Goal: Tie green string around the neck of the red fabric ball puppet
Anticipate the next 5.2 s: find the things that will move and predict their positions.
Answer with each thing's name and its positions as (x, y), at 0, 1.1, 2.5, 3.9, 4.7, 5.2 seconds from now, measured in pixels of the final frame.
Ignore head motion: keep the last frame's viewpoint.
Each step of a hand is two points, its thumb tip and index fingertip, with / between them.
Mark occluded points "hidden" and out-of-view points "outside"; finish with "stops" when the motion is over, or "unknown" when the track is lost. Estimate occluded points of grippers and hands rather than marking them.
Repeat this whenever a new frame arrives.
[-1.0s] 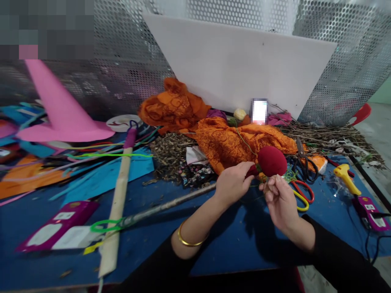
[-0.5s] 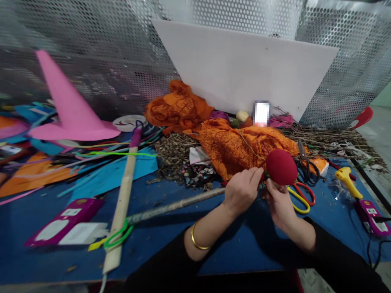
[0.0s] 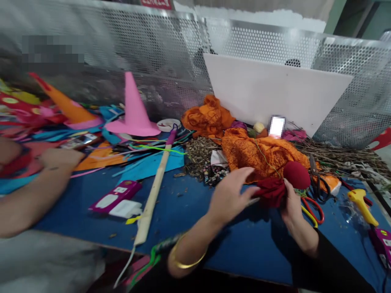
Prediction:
red fabric ball puppet on a long stick: (294, 176) (291, 174) (286, 174) (277, 173) (269, 173) (273, 172)
pale wooden stick with purple end: (157, 181) (217, 132) (259, 137) stops
thin green string: (299, 193) (303, 193) (300, 190) (300, 188) (265, 185) (266, 181)
left hand: (253, 187)/(251, 171) (187, 183)/(185, 178) (253, 129)/(257, 127) (275, 177)/(267, 166) (270, 200)/(268, 200) (264, 192)/(265, 185)
right hand: (285, 180)/(283, 179) (284, 180)/(282, 181) (279, 182)/(277, 185) (273, 184)/(270, 185) (265, 189)/(264, 190) (268, 188)/(270, 198)

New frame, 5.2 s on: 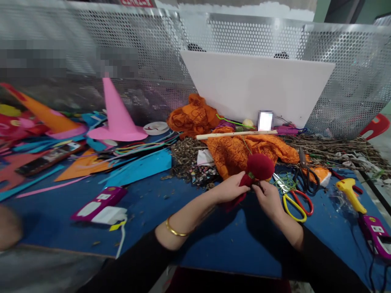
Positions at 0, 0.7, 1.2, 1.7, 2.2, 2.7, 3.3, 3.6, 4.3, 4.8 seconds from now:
red fabric ball puppet on a long stick: (260, 168) (259, 169) (263, 175) (262, 174) (260, 175) (259, 176) (258, 175) (256, 176) (256, 176) (254, 170)
thin green string: (252, 177) (251, 179) (283, 183) (285, 183) (285, 184) (285, 182) (283, 181) (283, 181) (283, 182) (248, 181)
left hand: (250, 189)/(252, 182) (248, 189)/(247, 185) (253, 212)/(255, 204) (268, 191)/(263, 188) (260, 210)/(259, 208) (250, 189)/(256, 206) (249, 196)/(255, 203) (252, 200)/(254, 204) (255, 203)/(252, 200) (247, 190)/(244, 187)
right hand: (254, 185)/(256, 195) (253, 182)/(252, 190) (254, 183)/(256, 179) (253, 184)/(253, 177) (251, 186)/(251, 182) (250, 187)/(252, 187) (248, 188)/(251, 186) (247, 188)/(251, 190) (247, 188)/(248, 183) (251, 189)/(252, 198)

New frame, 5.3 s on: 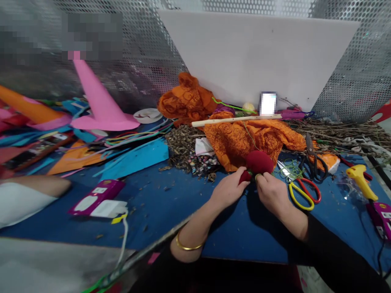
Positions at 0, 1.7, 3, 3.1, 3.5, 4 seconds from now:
red fabric ball puppet on a long stick: (258, 163) hidden (275, 163) stops
thin green string: (254, 175) (254, 172) (264, 178) (263, 174) stops
right hand: (259, 180)/(258, 185) (257, 184)/(254, 188) (268, 172)/(261, 178) (263, 178)/(255, 172) (262, 181)/(255, 171) (257, 183)/(252, 175)

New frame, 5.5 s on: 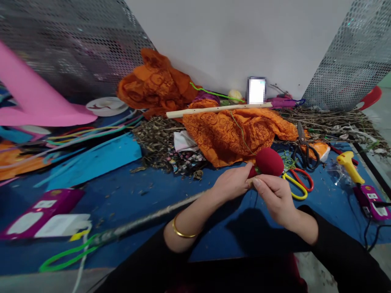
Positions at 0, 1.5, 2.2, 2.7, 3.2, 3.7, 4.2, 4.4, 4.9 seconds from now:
red fabric ball puppet on a long stick: (268, 163) (274, 178) (276, 175) (268, 162) (266, 143) (273, 133) (243, 163) (234, 172) (240, 181)
thin green string: (255, 173) (263, 170) (266, 168) (270, 148) (249, 172) (251, 168) (234, 187) (227, 201) (230, 207)
left hand: (255, 179)/(253, 173) (252, 179)/(254, 179) (256, 181)/(257, 181) (243, 171)/(250, 165) (238, 164)/(243, 152) (254, 163)/(249, 150) (233, 202)/(232, 180) (226, 208)/(226, 191) (232, 219)/(231, 203)
right hand: (253, 180)/(245, 195) (268, 158)/(257, 163) (273, 154)/(264, 162) (301, 137)/(299, 146) (282, 157)/(286, 164) (275, 156)/(270, 142) (243, 198)/(244, 209) (250, 215)/(241, 227) (241, 210)/(239, 226)

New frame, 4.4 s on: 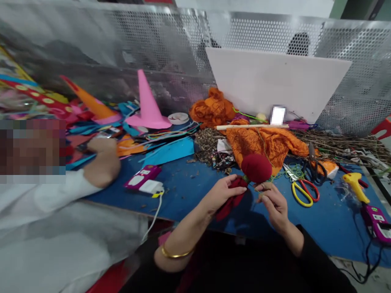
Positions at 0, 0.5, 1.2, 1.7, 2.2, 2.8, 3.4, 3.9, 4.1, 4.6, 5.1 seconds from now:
red fabric ball puppet on a long stick: (255, 168) (259, 176) (260, 183) (247, 198) (254, 202) (257, 200) (260, 200) (255, 188) (249, 184) (258, 191) (257, 190)
thin green string: (250, 185) (251, 190) (244, 197) (239, 194) (248, 196) (247, 197) (262, 192) (248, 198) (241, 201) (245, 206) (245, 202)
left hand: (249, 190)/(248, 182) (251, 200)/(250, 192) (245, 202)/(245, 204) (241, 206)/(243, 200) (242, 210)/(249, 200) (241, 211)/(250, 202) (239, 216)/(244, 204) (242, 214)/(242, 201) (239, 209)/(239, 197) (245, 221)/(249, 206) (245, 214)/(246, 196)
right hand: (264, 196)/(257, 204) (258, 192)/(255, 205) (247, 200)/(242, 212) (239, 185)/(234, 192) (245, 182)/(242, 192) (250, 186)/(244, 192) (281, 168)/(280, 174) unknown

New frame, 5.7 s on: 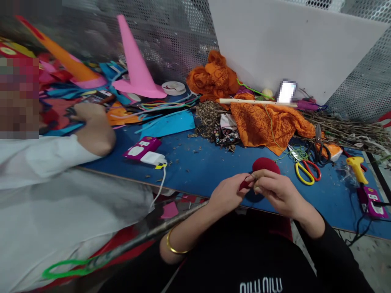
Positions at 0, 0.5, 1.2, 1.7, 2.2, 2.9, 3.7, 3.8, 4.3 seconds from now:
red fabric ball puppet on a long stick: (264, 167) (253, 185) (258, 187) (259, 187) (259, 181) (262, 168) (259, 165) (260, 164) (256, 157)
thin green string: (252, 181) (249, 178) (253, 181) (253, 179) (254, 178) (248, 179) (247, 178) (248, 177) (250, 172)
left hand: (247, 188)/(254, 181) (246, 189)/(250, 185) (244, 193)/(252, 185) (243, 193)/(253, 183) (243, 190)/(252, 182) (245, 192)/(246, 178) (246, 188)/(248, 173) (245, 188)/(248, 172) (244, 181)/(246, 170)
right hand: (256, 188)/(251, 198) (248, 170)/(247, 180) (249, 167)/(252, 177) (251, 165)/(249, 173) (257, 170)/(258, 178) (251, 187)/(249, 170) (255, 184)/(248, 198) (254, 183)/(249, 196) (268, 173)/(263, 181)

